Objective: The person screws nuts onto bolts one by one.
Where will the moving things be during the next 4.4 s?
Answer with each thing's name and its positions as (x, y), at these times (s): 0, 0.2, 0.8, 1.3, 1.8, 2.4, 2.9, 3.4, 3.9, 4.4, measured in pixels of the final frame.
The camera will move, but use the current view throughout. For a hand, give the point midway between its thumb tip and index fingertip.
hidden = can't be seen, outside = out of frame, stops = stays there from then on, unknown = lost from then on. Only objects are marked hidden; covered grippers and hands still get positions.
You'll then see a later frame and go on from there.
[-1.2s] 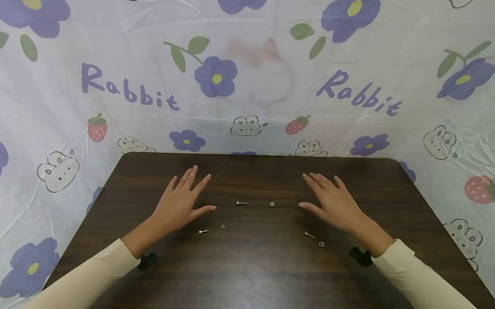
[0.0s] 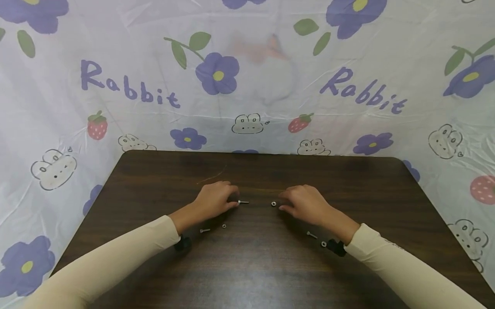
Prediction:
silver bolt: (243, 203) (243, 203) (243, 204) (243, 204) (244, 206) (244, 209) (244, 210) (242, 206) (244, 210) (253, 213)
silver hex nut: (273, 203) (273, 203) (273, 203) (273, 203) (272, 204) (274, 201) (276, 198) (281, 200) (285, 203) (283, 211)
left hand: (244, 196) (246, 197) (245, 199) (245, 198) (247, 201) (246, 203) (245, 202) (245, 199) (247, 204) (254, 204)

